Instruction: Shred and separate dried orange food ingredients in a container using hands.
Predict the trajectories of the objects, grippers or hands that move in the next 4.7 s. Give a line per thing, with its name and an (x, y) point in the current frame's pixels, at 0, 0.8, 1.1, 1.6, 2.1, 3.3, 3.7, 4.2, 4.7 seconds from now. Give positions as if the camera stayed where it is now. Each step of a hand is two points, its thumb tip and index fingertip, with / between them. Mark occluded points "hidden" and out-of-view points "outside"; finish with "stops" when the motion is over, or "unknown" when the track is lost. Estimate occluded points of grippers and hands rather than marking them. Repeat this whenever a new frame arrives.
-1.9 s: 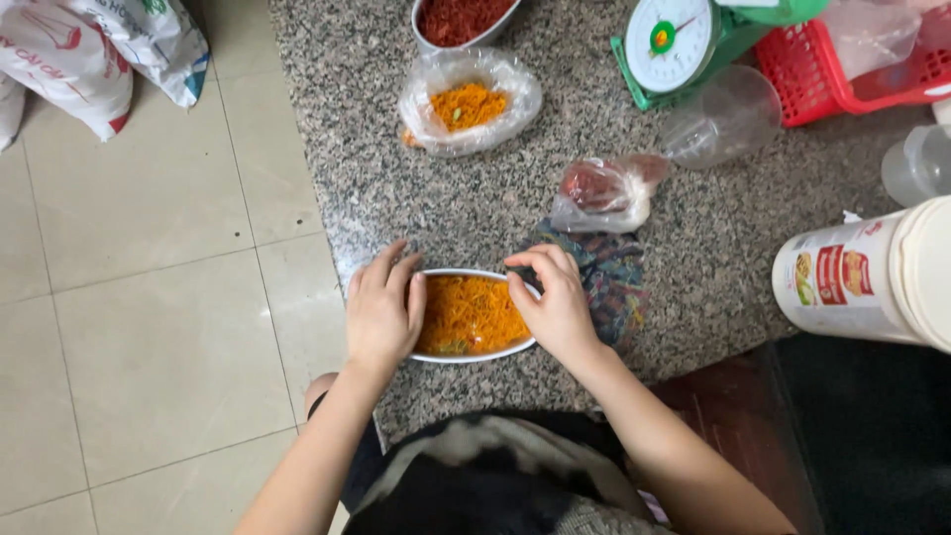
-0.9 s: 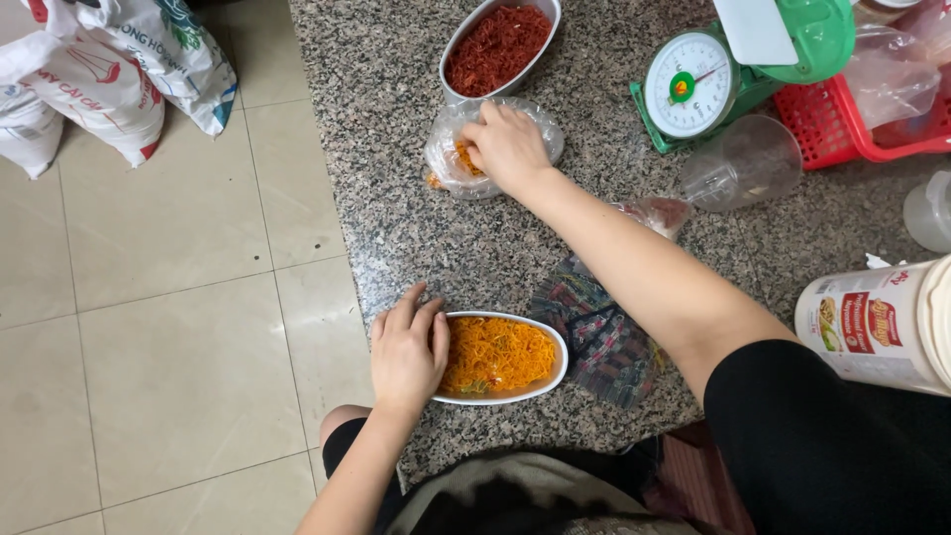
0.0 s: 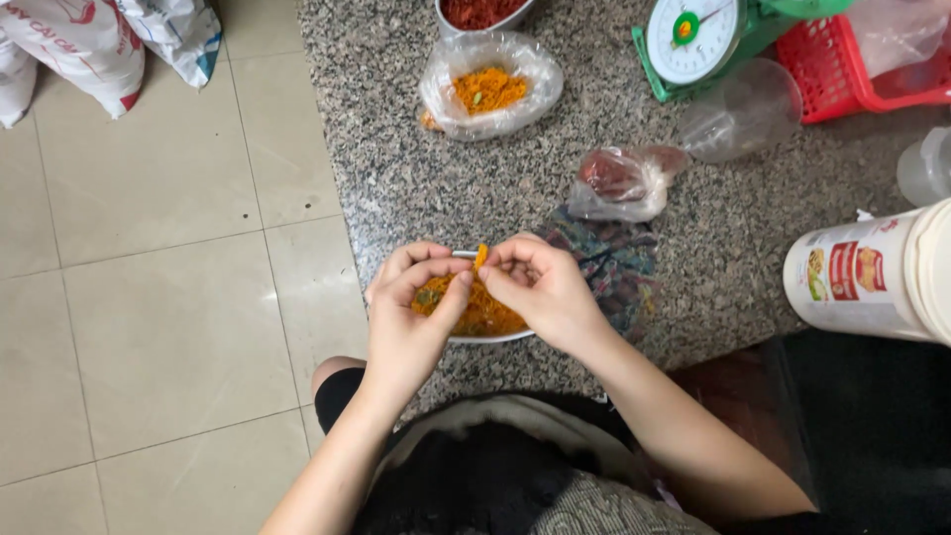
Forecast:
small piece of dried orange food: (480, 259) (464, 300) (473, 298) (477, 294) (462, 288) (469, 296) (475, 289) (472, 286) (464, 287)
left hand: (464, 281)/(463, 268) (463, 311)/(452, 302) (466, 314)/(455, 305) (465, 315)/(460, 309) (452, 302)/(451, 298) (466, 314)/(458, 304) (460, 303)/(456, 295) (458, 294)/(453, 291) (466, 303)/(454, 294)
right hand: (486, 275)/(487, 273) (473, 297)/(484, 284) (485, 296)/(490, 283) (494, 288)/(497, 278) (491, 295)/(501, 286) (478, 303)/(478, 299) (490, 288)/(491, 286) (486, 289)/(479, 285) (475, 296)/(470, 291)

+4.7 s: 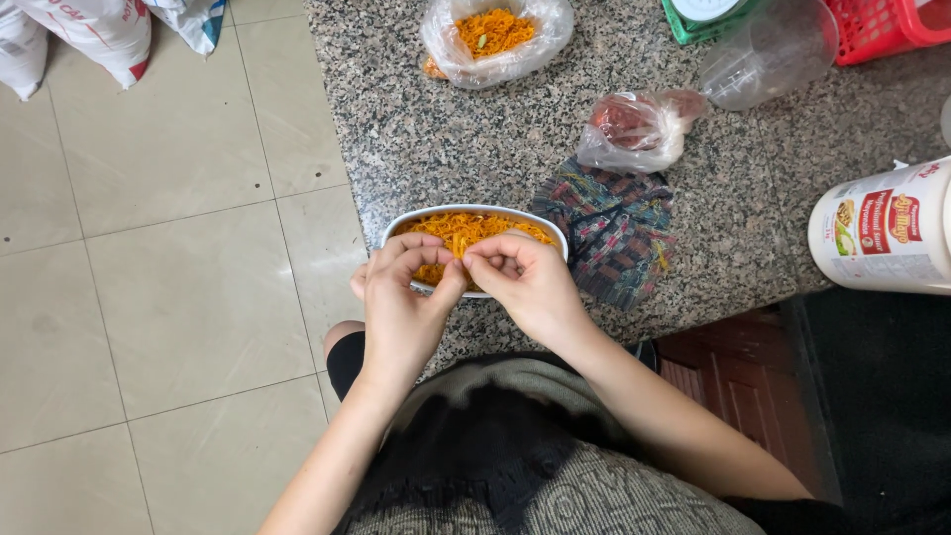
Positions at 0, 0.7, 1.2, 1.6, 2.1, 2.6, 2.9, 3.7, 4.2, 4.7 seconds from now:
right hand: (472, 263)/(467, 259) (488, 252)/(485, 245) (478, 254)/(481, 252) (475, 260)/(474, 253) (479, 260)/(481, 248) (473, 265)/(476, 259) (470, 269)/(473, 263) (481, 260)/(479, 255) (477, 261)/(477, 252) (474, 269)/(476, 263)

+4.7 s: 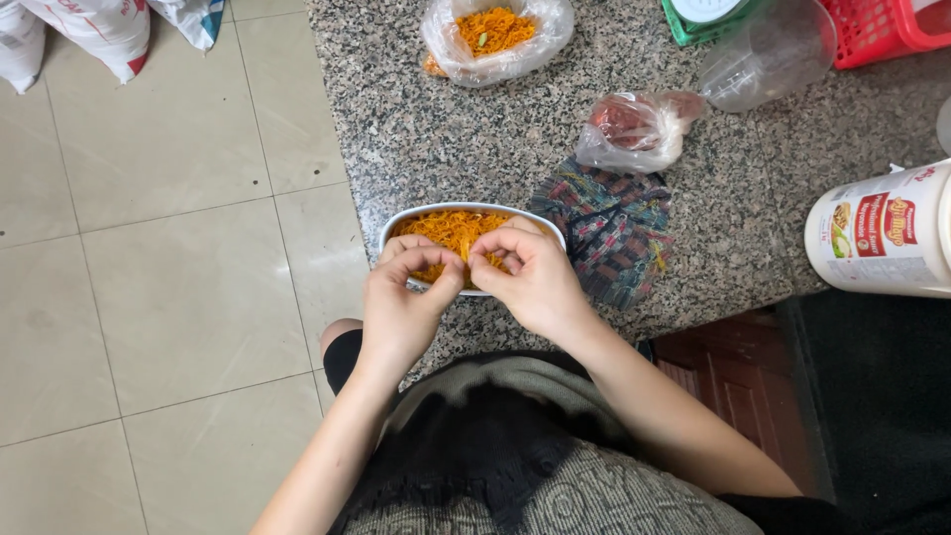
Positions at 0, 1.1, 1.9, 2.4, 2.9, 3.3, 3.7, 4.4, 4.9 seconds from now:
right hand: (473, 265)/(476, 259) (469, 263)/(472, 257) (480, 261)/(486, 251) (474, 260)/(480, 250) (470, 263)/(475, 256) (480, 257)/(486, 249) (473, 261)/(473, 251) (482, 255)/(488, 249) (485, 253)/(486, 242)

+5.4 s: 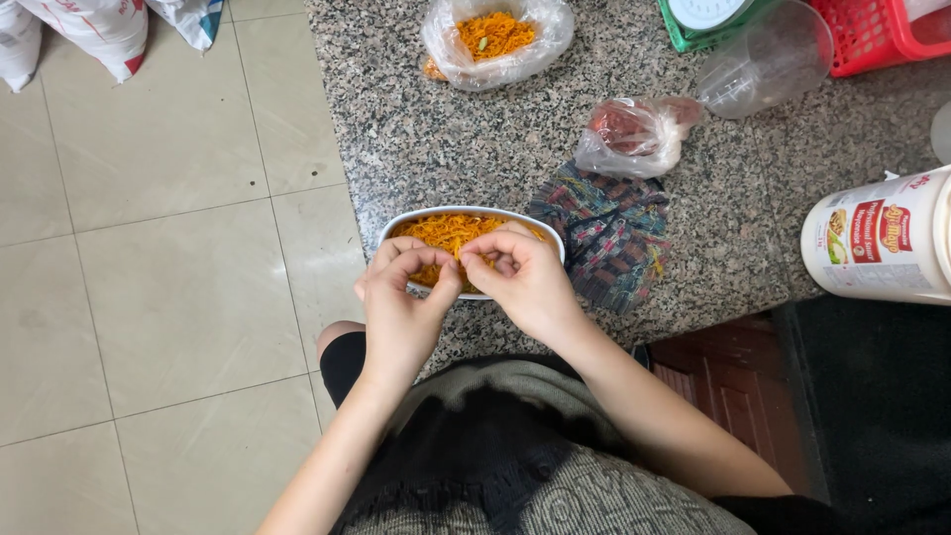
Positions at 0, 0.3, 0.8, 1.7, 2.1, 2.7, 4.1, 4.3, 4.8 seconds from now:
clear plastic bag of orange shreds: (496, 36) (496, 36) (496, 36) (496, 36) (496, 36) (496, 36) (496, 36) (496, 36) (490, 74)
left hand: (454, 268)/(445, 263) (459, 276)/(445, 265) (459, 271)/(448, 266) (450, 271)/(446, 269) (444, 268)/(442, 270) (449, 274)/(439, 266) (434, 302)/(419, 235) (432, 302)/(416, 240) (430, 305)/(407, 246)
right hand: (468, 263)/(467, 256) (471, 261)/(466, 258) (471, 260)/(469, 256) (466, 266)/(469, 260) (483, 255)/(483, 249) (489, 246)/(486, 234) (696, 178)/(706, 179) (579, 126)/(590, 112) (494, 135)/(497, 123)

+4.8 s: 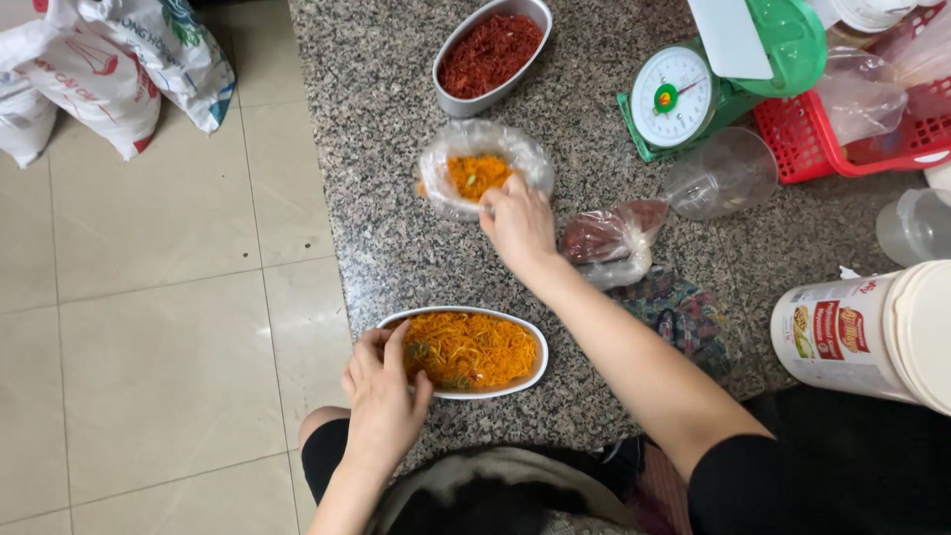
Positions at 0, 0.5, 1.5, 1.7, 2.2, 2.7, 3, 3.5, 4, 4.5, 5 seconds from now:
clear plastic bag of orange shreds: (483, 171) (451, 254) stops
small piece of dried orange food: hidden hidden (480, 259) (455, 303) (446, 335) (456, 337) (458, 341) (445, 338) (449, 337) (452, 337) (482, 318)
left hand: (421, 378)/(401, 322) (426, 375)/(412, 318) (428, 355)/(425, 338) (428, 342)/(423, 326) (426, 342)/(433, 337) (419, 339)/(436, 334) (419, 338)/(436, 335) (433, 346)/(440, 339) (438, 350)/(443, 347) (436, 351)/(439, 349) (444, 281)/(433, 280)
right hand: (484, 218)/(487, 208) (485, 268)/(490, 251) (484, 264)/(486, 257) (467, 309)/(468, 301) (460, 342)/(455, 333) (471, 341)/(466, 337) (466, 347)/(466, 336) (452, 347)/(451, 335) (458, 345)/(457, 335) (462, 343)/(461, 330) (492, 322)/(484, 316)

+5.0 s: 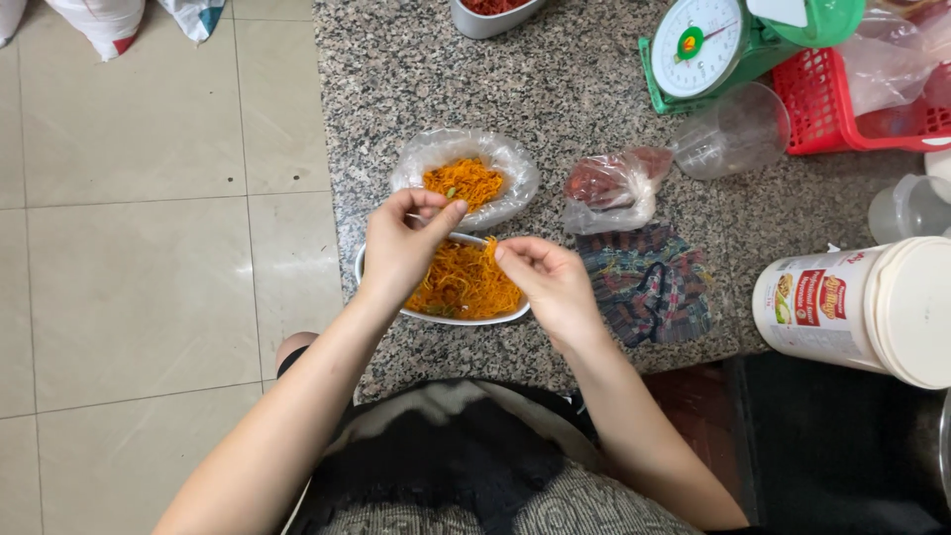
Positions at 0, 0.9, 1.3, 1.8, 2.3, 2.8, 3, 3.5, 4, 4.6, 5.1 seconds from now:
small piece of dried orange food: (492, 250) (479, 259) (473, 266) (471, 266) (468, 269) (472, 263) (478, 260) (467, 271) (461, 262) stops
left hand: (458, 208)/(445, 208) (437, 268)/(439, 272) (463, 279)/(460, 275) (461, 280)/(459, 277) (461, 272)/(453, 273) (448, 265)/(448, 267) (432, 261)/(433, 263) (433, 261)/(438, 263) (447, 265)/(450, 265) (444, 266)/(447, 265) (450, 271)/(455, 262)
right hand: (503, 254)/(494, 248) (491, 265)/(489, 260) (482, 273)/(484, 263) (481, 271)/(480, 266) (480, 275)/(475, 266) (490, 268)/(488, 261) (498, 267)/(494, 258) (480, 280)/(483, 275) (476, 271)/(473, 264) stops

